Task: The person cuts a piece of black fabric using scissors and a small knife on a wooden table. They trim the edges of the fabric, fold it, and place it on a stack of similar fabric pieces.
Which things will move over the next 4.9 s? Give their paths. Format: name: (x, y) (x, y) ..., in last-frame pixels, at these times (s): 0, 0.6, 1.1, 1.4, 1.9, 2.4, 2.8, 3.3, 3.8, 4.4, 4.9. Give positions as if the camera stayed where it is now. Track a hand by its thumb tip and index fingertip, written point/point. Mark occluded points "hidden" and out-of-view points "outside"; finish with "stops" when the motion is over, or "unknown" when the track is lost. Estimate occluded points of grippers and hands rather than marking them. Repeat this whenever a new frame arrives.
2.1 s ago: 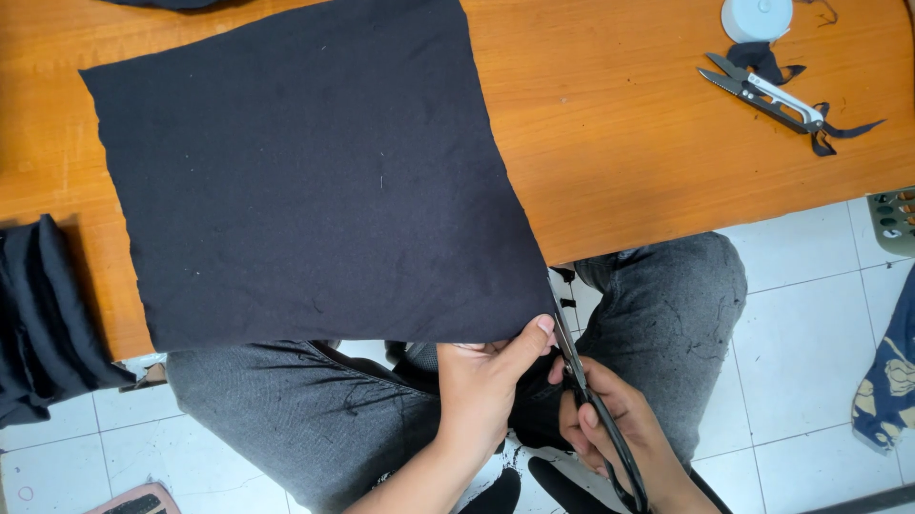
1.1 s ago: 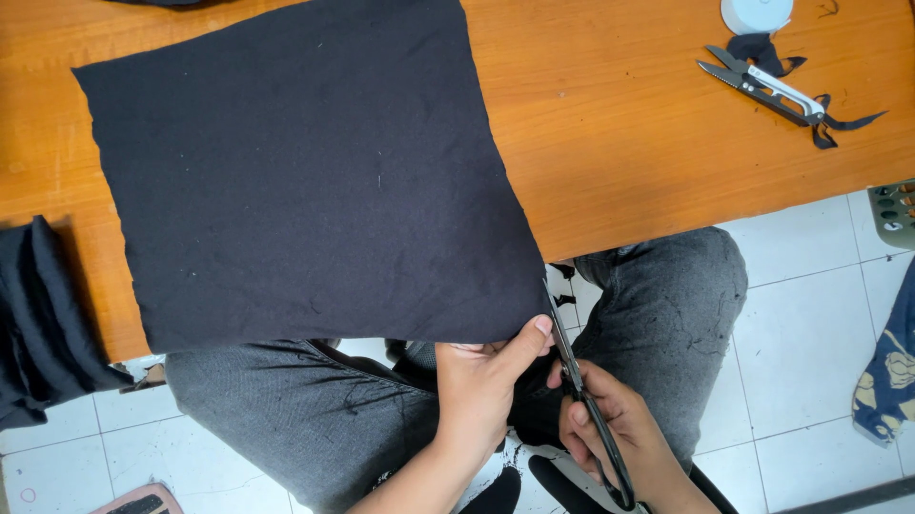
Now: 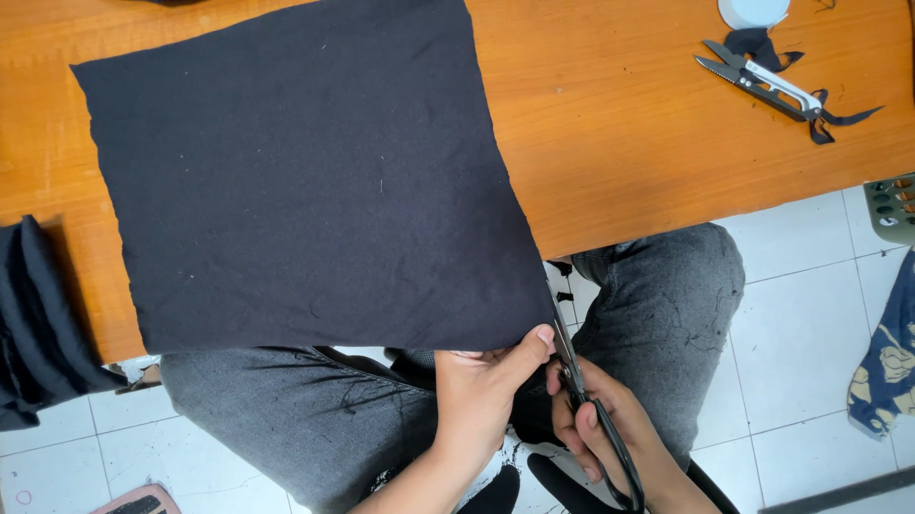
left hand: (548, 328)/(533, 343) (545, 327)/(527, 347) (547, 330)/(526, 351) (552, 333)/(536, 371) (551, 332)/(538, 372) (549, 333)/(538, 370) (551, 333)/(542, 370) (553, 338)/(548, 359) (550, 340)/(538, 365) stops
right hand: (582, 399)/(546, 397) (576, 399)/(546, 400) (576, 401)/(548, 403) (581, 404)/(542, 401) (577, 400)/(528, 374) (574, 402)/(540, 399) (569, 401)/(542, 403) (584, 400)/(542, 402) (579, 397)/(538, 396) (577, 398)/(530, 385) (574, 401)/(525, 361)

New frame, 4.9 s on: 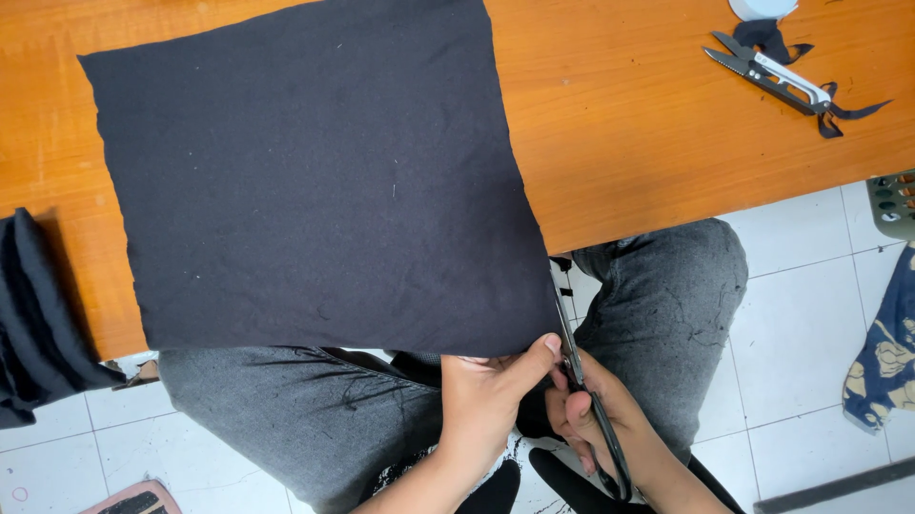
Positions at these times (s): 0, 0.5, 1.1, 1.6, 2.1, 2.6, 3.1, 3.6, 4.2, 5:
right hand: (578, 399)/(528, 358) (573, 399)/(541, 394) (587, 392)/(534, 390) (580, 390)/(524, 386) (580, 383)/(523, 327) (582, 383)/(519, 360) (579, 382)/(521, 358) (577, 379)/(522, 325) (574, 382)/(520, 343) (559, 382)/(525, 373)

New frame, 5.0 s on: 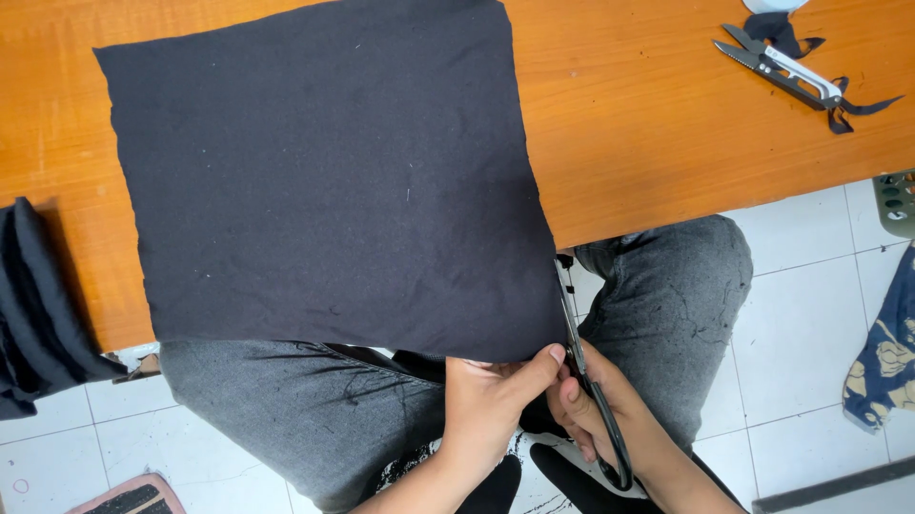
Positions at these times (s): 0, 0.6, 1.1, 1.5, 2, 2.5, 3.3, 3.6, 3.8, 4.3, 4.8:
black fabric piece with rounded corner: (333, 178) (335, 180) (337, 180) (338, 180) (338, 182) (343, 193) (375, 163) outside hidden outside (435, 48)
large black-handled scissors: (582, 371) (595, 382) (590, 379) (587, 379) (585, 374) (679, 352) hidden hidden hidden hidden hidden
left hand: (556, 348)/(537, 353) (558, 348)/(553, 360) (556, 350)/(547, 355) (556, 352)/(537, 347) (557, 353)/(543, 355) (559, 367)/(557, 351) outside outside unknown
right hand: (563, 379)/(528, 370) (584, 378)/(541, 379) (583, 380)/(524, 337) (578, 382)/(539, 379) (574, 382)/(554, 387) (597, 341)/(607, 323) (564, 230)/(596, 201) outside outside (621, 189)/(653, 171) (619, 242)/(596, 208)

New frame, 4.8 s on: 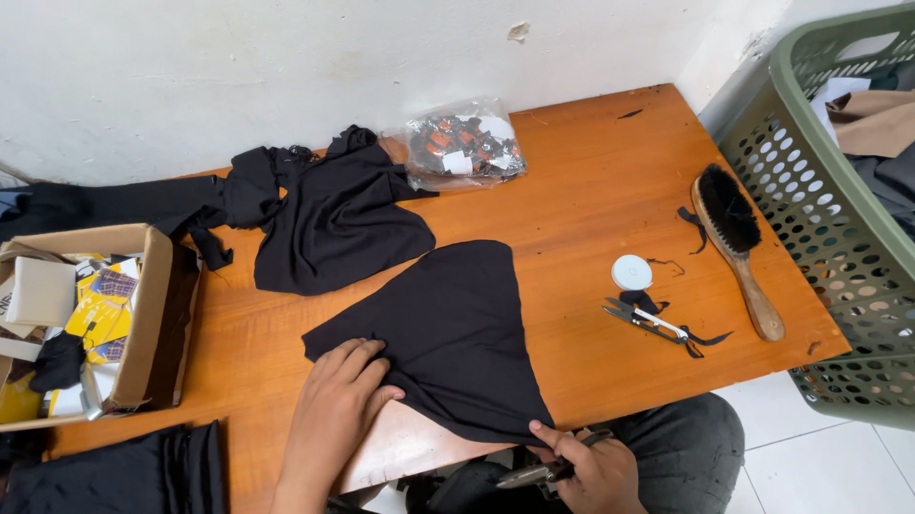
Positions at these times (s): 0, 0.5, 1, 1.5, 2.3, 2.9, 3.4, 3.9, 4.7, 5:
black fabric piece with rounded corner: (443, 340) (435, 394) (432, 392) (447, 431) (417, 414) (415, 421) (392, 478) (250, 345) (348, 414) (296, 467)
large black-handled scissors: (560, 468) (574, 513) (623, 513) (627, 426) (549, 324) (541, 339) stops
left hand: (406, 393)/(387, 366) outside/(358, 505) (517, 483)/(505, 462) outside (363, 512)/outside (305, 479)/(317, 492) outside/(286, 513) (133, 420)/(82, 389) (286, 489)/(269, 462) (307, 504)/(243, 467)
right hand: (562, 442)/(540, 423) (545, 492)/(540, 464) outside/(583, 495) (621, 469)/(638, 409) (549, 346)/(562, 322) (501, 433)/(514, 415) (508, 433)/(512, 423) (450, 291)/(454, 230) (496, 399)/(487, 382) (439, 420)/(434, 366)

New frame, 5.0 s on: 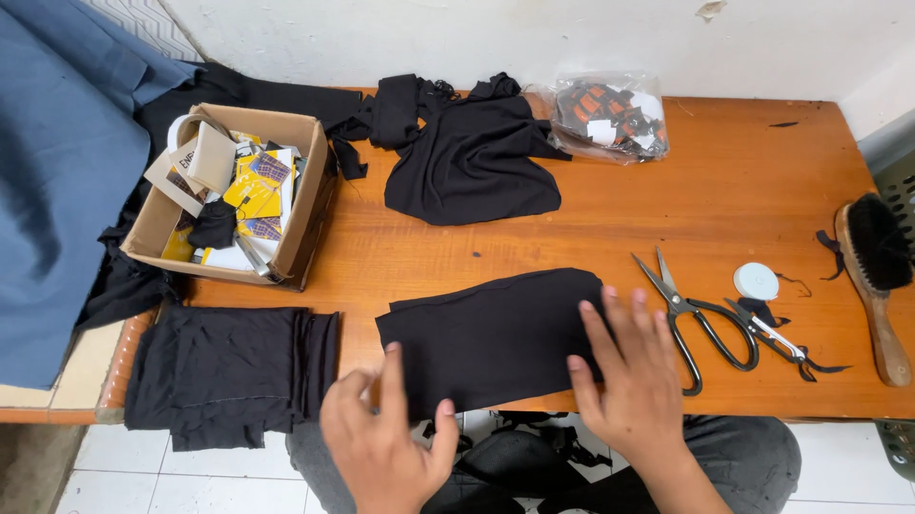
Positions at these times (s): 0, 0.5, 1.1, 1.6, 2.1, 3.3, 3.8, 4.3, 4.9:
black fabric piece with rounded corner: (493, 340) (493, 340) (479, 370) (489, 358) (492, 358) (528, 387) (506, 416) (510, 406) (487, 374)
left hand: (448, 397)/(400, 348) (412, 423)/(423, 370) (387, 409)/(393, 400) (381, 352)/(366, 342) (492, 391)/(476, 329) (459, 421)/(477, 387) (484, 423)/(501, 380) (491, 428)/(504, 403) (473, 410)/(486, 396)
right hand: (572, 359)/(581, 308) (548, 427)/(534, 343) (604, 382)/(595, 374) (593, 337)/(605, 334) (508, 405)/(508, 326) (615, 336)/(626, 296) (571, 423)/(565, 377) (549, 369)/(537, 363) (513, 434)/(503, 399)

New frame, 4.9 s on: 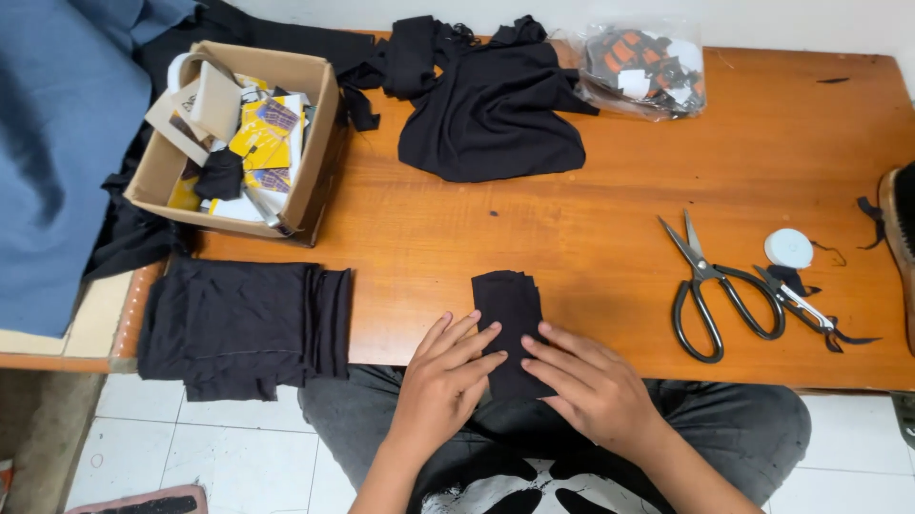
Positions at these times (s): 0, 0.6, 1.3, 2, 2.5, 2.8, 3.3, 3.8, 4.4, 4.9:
black fabric piece with rounded corner: (510, 331) (516, 310) (456, 355) (372, 310) (385, 305) stops
black fabric panel: (490, 117) (490, 117) (490, 117) (490, 117) (503, 165) (530, 198) (558, 232) (565, 257) (508, 154) (512, 162)
left hand: (493, 368)/(507, 354) (494, 327)/(478, 278) (431, 371)/(439, 359) (414, 366)/(360, 311) (418, 363)/(363, 310) (486, 353)/(469, 313) (506, 335)/(502, 308) (471, 364)/(474, 341) (406, 214)/(399, 217) (391, 140)/(405, 123)
right hand: (534, 392)/(525, 358) (533, 322)/(541, 274) (467, 322)/(462, 298) (362, 286)/(344, 239) (528, 232)/(522, 228) (573, 311)/(567, 305) (651, 340)/(641, 315) (678, 353)/(665, 329) (601, 229)/(588, 206) (658, 162)/(640, 162)

